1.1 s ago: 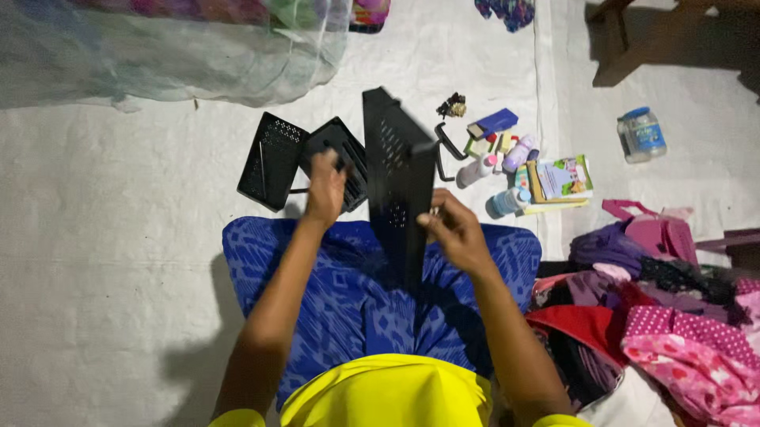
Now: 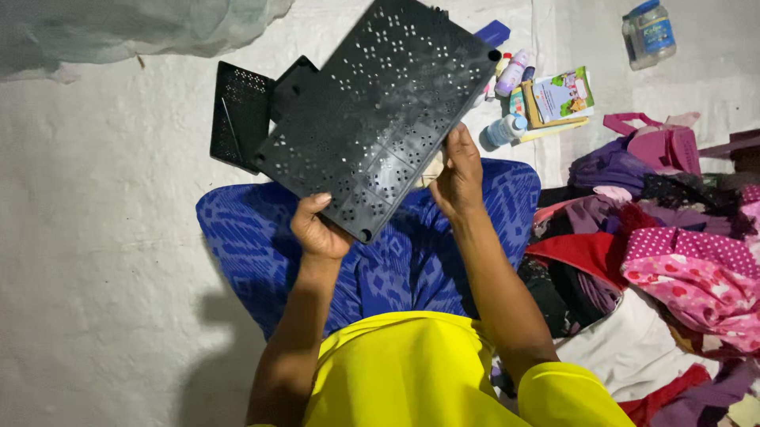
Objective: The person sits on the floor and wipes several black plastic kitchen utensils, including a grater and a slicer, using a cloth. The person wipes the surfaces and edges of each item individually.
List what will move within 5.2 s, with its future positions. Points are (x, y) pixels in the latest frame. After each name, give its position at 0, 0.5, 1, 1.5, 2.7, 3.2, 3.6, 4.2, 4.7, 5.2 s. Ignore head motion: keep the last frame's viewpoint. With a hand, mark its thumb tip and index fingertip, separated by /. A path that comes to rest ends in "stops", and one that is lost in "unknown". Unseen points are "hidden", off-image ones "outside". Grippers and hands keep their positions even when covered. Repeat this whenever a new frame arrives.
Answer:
large black perforated tray: (378, 116) (363, 92) (384, 111) (415, 141) (304, 109) (323, 105) (313, 107) (340, 124) (329, 121) (329, 121)
beige wiping cloth: (432, 172) (388, 156) (444, 83) (488, 75) (435, 134) (390, 203) (382, 203) (371, 204) (399, 196) (423, 165)
left hand: (323, 198)/(329, 159) (341, 198)/(341, 152) (358, 184)/(354, 139) (372, 193)/(370, 134) (258, 193)/(237, 132) (335, 186)/(331, 185) (343, 191)/(335, 180) (225, 196)/(211, 207) (292, 149)/(280, 147) (346, 162)/(339, 165)
right hand: (463, 138)/(447, 129) (399, 204)/(394, 170) (449, 99)/(450, 77) (504, 69)/(506, 50) (447, 128)/(447, 114) (403, 156)/(391, 146) (376, 163)/(375, 152) (373, 178)/(374, 174) (402, 167)/(408, 171) (423, 146)/(424, 139)

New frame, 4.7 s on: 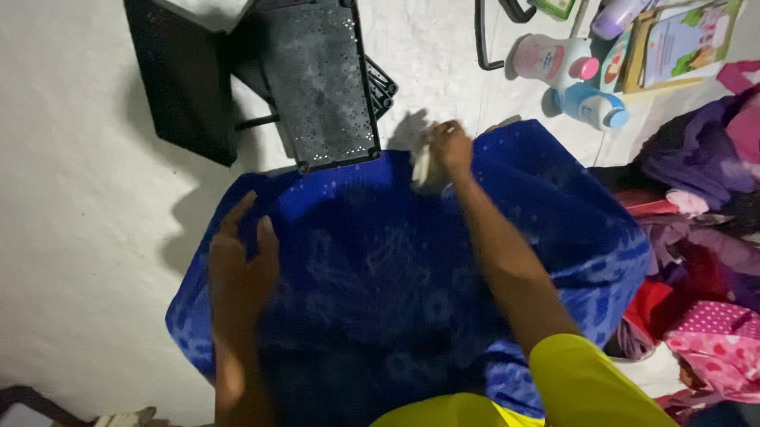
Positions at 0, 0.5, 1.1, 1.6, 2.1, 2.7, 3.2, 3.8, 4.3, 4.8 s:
beige wiping cloth: (426, 164) (464, 117) (410, 235) (397, 386) outside (501, 375) outside outside (501, 385) (440, 424)
black U-shaped plastic handle: (480, 33) (490, 35) (438, 201) outside outside outside outside outside outside outside
left hand: (269, 220)/(251, 200) (354, 205)/(344, 192) (367, 183)/(365, 181) (399, 335)/(364, 327) (405, 373)/(396, 372) outside outside (402, 386)/(394, 379) (376, 354)/(371, 343) (384, 332)/(376, 323)
right hand: (434, 124)/(442, 125) (468, 87)/(471, 72) (436, 208)/(419, 195) (415, 369)/(405, 350) outside (661, 408)/(628, 360) outside outside (409, 406)/(388, 388) (402, 420)/outside

